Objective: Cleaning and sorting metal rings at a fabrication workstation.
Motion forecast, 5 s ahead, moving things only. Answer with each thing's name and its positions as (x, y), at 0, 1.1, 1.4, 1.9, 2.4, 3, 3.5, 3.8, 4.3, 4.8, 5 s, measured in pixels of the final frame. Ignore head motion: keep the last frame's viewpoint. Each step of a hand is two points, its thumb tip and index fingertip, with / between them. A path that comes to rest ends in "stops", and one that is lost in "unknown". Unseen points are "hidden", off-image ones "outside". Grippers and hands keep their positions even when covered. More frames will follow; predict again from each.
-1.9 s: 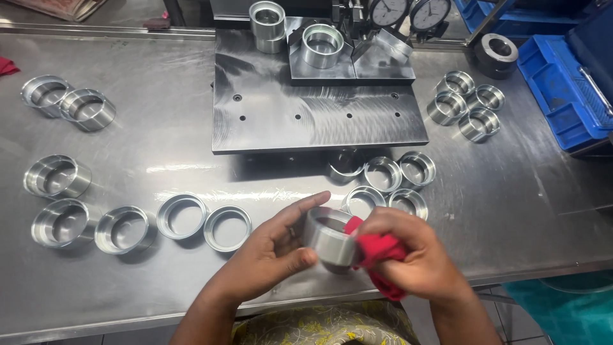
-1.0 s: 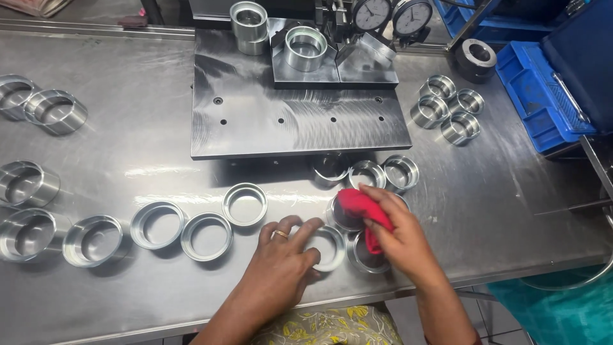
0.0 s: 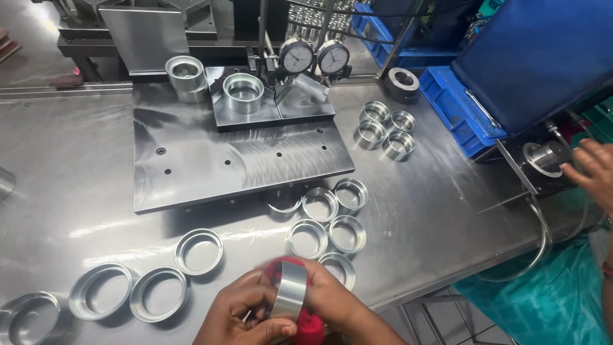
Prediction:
red cloth: (305, 321) (326, 294) (323, 266) (291, 282) (349, 303) (279, 274) (331, 241) (326, 306) (336, 322) (342, 295) (315, 299)
steel ring: (289, 289) (227, 302) stops
steel ring: (307, 240) (306, 240) (296, 270) (283, 304) (298, 273) (267, 259) (244, 249) stops
steel ring: (283, 199) (283, 199) (283, 199) (283, 199) (283, 199) (290, 202) (302, 239) (314, 272) (304, 272) (290, 272) (289, 287)
left hand: (290, 328)/(285, 311) (291, 280)/(305, 256) (303, 293)/(295, 287) (306, 328)/(295, 305) (267, 301)/(278, 276) (269, 227)/(283, 206) (306, 255)/(296, 246) (317, 308)/(302, 293) (302, 309)/(294, 295) (260, 275)/(276, 239) (220, 268)/(233, 235)
right hand: (282, 290)/(269, 265) (337, 310)/(313, 279) (329, 277)/(315, 231) (295, 294)/(268, 265) (329, 295)/(306, 266) (294, 281)/(276, 265) (344, 254)/(332, 210) (309, 267)/(293, 244) (313, 280)/(298, 264) (324, 293)/(317, 268) (314, 304)/(300, 293)

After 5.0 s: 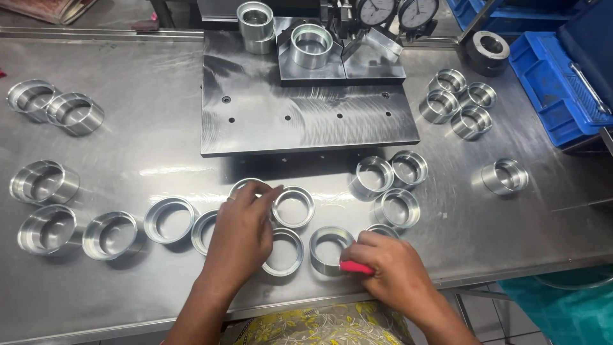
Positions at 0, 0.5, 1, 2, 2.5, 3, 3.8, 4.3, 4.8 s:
red cloth: (356, 267) (355, 251) (377, 249) (419, 224) (450, 225) (427, 219) (414, 236) (372, 215) (376, 223)
steel ring: (247, 190) (247, 190) (177, 193) hidden hidden hidden hidden hidden hidden
steel ring: (281, 252) (285, 256) (227, 270) hidden hidden hidden hidden hidden hidden
steel ring: (292, 208) (293, 205) (232, 193) hidden hidden hidden hidden hidden hidden
steel ring: (330, 250) (322, 238) (274, 219) (121, 195) hidden hidden hidden hidden hidden
steel ring: (170, 220) (170, 220) (152, 229) hidden hidden hidden hidden hidden hidden
steel ring: (374, 175) (374, 175) (374, 175) (374, 175) (374, 175) (374, 172) (355, 178) (295, 199) (295, 199)
steel ring: (408, 169) (408, 169) (408, 169) (408, 169) (408, 169) (408, 169) (389, 174) (335, 181) (334, 182)
steel ring: (398, 209) (398, 209) (398, 209) (391, 208) (399, 211) (397, 211) (389, 214) (347, 219) (342, 219)
steel ring: (381, 236) (381, 236) (381, 236) (381, 236) (381, 236) (379, 250) (369, 244) (333, 243) (302, 241)
left hand: (267, 221)/(283, 191) (289, 252)/(314, 234) (237, 260)/(264, 211) (129, 225)/(122, 191) unknown
right hand: (354, 271)/(342, 258) (350, 260)/(338, 239) (360, 247)/(351, 223) (400, 222)/(392, 196) (435, 221)/(449, 190) (417, 240)/(429, 192) (397, 238)/(397, 182) (360, 244)/(362, 184) (376, 246)/(378, 183)

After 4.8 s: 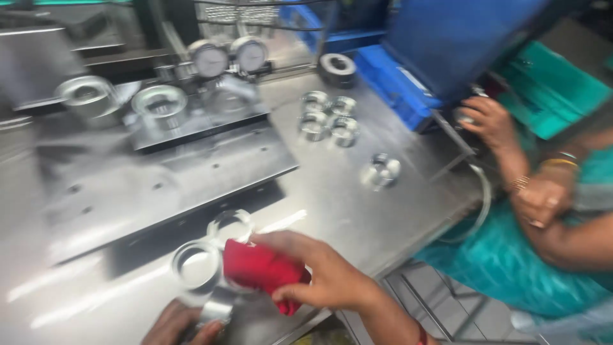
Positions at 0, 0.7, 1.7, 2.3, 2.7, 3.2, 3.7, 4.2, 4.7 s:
red cloth: (263, 270) (194, 320) (238, 311) (259, 275) (227, 299) (194, 317) (287, 316) (266, 276) (279, 268)
steel ring: (195, 265) (195, 265) (195, 265) (195, 265) (217, 316) (210, 342) (231, 295) (198, 324) outside
steel ring: (234, 278) (214, 289) (214, 289) (214, 289) (214, 289) (214, 289) (214, 289) (214, 289) (225, 289)
steel ring: (218, 307) (230, 337) (197, 328) outside stops
left hand: outside/(219, 328) outside/(238, 323) outside/(175, 287) (150, 334)/(171, 282) (229, 335)/(210, 331) outside/(229, 333) (182, 327)/(201, 286) (221, 333)/(196, 297) (242, 312)/(237, 306)
right hand: (270, 293)/(254, 230) outside/(177, 344) (244, 330)/(217, 320) (253, 287)/(246, 242) (247, 312)/(217, 275) outside/(171, 342) (270, 317)/(253, 287) (252, 287)/(243, 257) (292, 275)/(261, 239)

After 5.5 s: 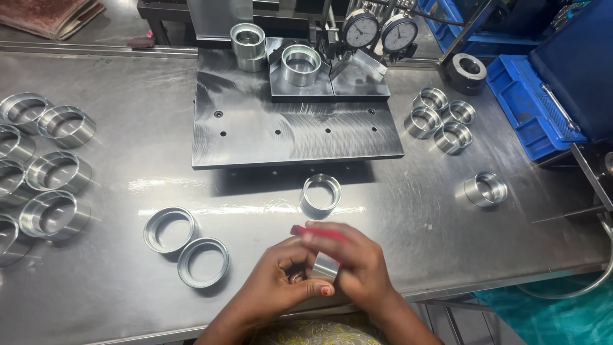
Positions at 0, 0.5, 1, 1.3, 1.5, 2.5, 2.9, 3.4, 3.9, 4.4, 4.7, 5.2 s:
red cloth: (321, 235) (367, 275) (371, 245) (361, 254) (363, 249) (343, 244) (325, 244) (363, 273) (339, 265) (343, 247) stops
steel ring: (321, 194) (321, 194) (321, 194) (321, 194) (321, 194) (328, 253) (314, 257) (328, 237) (303, 243) (299, 242) (297, 233) (290, 247)
steel ring: (326, 265) (334, 237) (297, 237) (288, 229) (281, 226) (220, 212) stops
left hand: (329, 290)/(303, 280) (302, 246)/(318, 214) (316, 243)/(301, 201) (313, 242)/(290, 209) (298, 242)/(273, 212) (344, 268)/(336, 252) (335, 284)/(329, 266) (303, 255)/(310, 247) (299, 270)/(301, 207) (313, 279)/(301, 216) (268, 224)/(299, 213) (309, 271)/(288, 215)
right hand: (323, 255)/(303, 242) (356, 276)/(354, 240) (356, 245)/(361, 225) (349, 256)/(349, 231) (350, 251)/(348, 228) (349, 253)/(328, 235) (331, 254)/(316, 228) (355, 265)/(340, 231) (330, 277)/(322, 249) (331, 257)/(328, 226) (348, 251)/(340, 223) (345, 251)/(336, 226)

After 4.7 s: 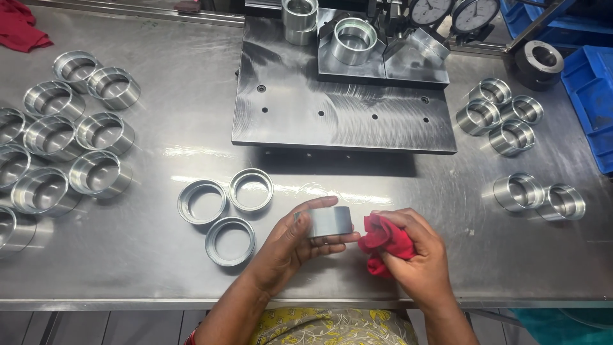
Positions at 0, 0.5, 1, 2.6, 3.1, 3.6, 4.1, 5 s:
red cloth: (385, 241) (382, 242) (374, 237) hidden (309, 207) hidden hidden hidden
steel ring: (329, 222) (319, 236) (266, 212) hidden hidden hidden hidden hidden
steel ring: (251, 190) (251, 190) (245, 173) hidden hidden hidden hidden hidden
steel ring: (518, 193) (518, 193) hidden (538, 182) (436, 60) (428, 41) (443, 42) (324, 197)
steel ring: (561, 203) (561, 203) (561, 203) (561, 203) (561, 203) (561, 203) (550, 213) (432, 40)
left hand: (305, 210)/(334, 201) (339, 263)/(323, 202) (279, 233)/(264, 181) unknown
right hand: (382, 248)/(378, 218) (379, 247)/(373, 220) (373, 241)/(365, 215) (513, 200)/(524, 191) (430, 86)/(434, 73) (455, 80)/(464, 55) (530, 223)/(544, 215) (457, 66)/(453, 45)

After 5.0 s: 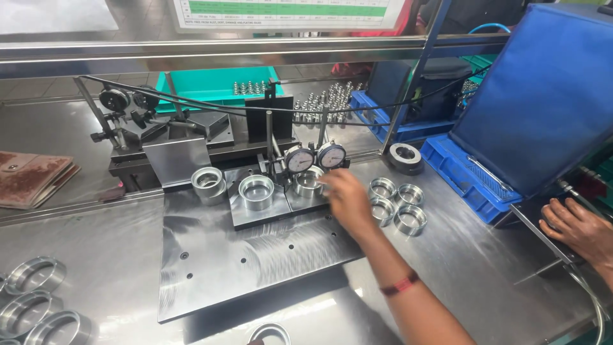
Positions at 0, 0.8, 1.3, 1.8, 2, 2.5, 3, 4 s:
steel ring: (270, 336) outside stops
steel ring: (308, 182) (312, 226) (301, 316) (290, 317) (290, 317) (290, 317) (290, 317) hidden
steel ring: (380, 212) (350, 205) (309, 188) (307, 189) (307, 215) outside outside hidden
steel ring: (410, 219) (410, 219) (410, 219) (386, 235) (348, 213) (295, 191) (300, 199) (332, 316)
steel ring: (381, 190) (381, 190) (381, 190) (381, 190) (381, 190) (381, 190) (389, 221) (310, 189)
left hand: (267, 336)/(266, 325) (312, 253)/(309, 247) (310, 343)/(303, 334) (316, 222)/(313, 193) (308, 245)/(306, 236) outside (320, 240)/(317, 207) (339, 328)/(335, 313)
right hand: (334, 193)/(324, 181) (355, 228)/(356, 215) (342, 200)/(334, 187) (384, 242)/(391, 232) (354, 229)/(358, 217) (321, 196)/(315, 186) (381, 236)/(385, 222) (379, 199)/(376, 185)

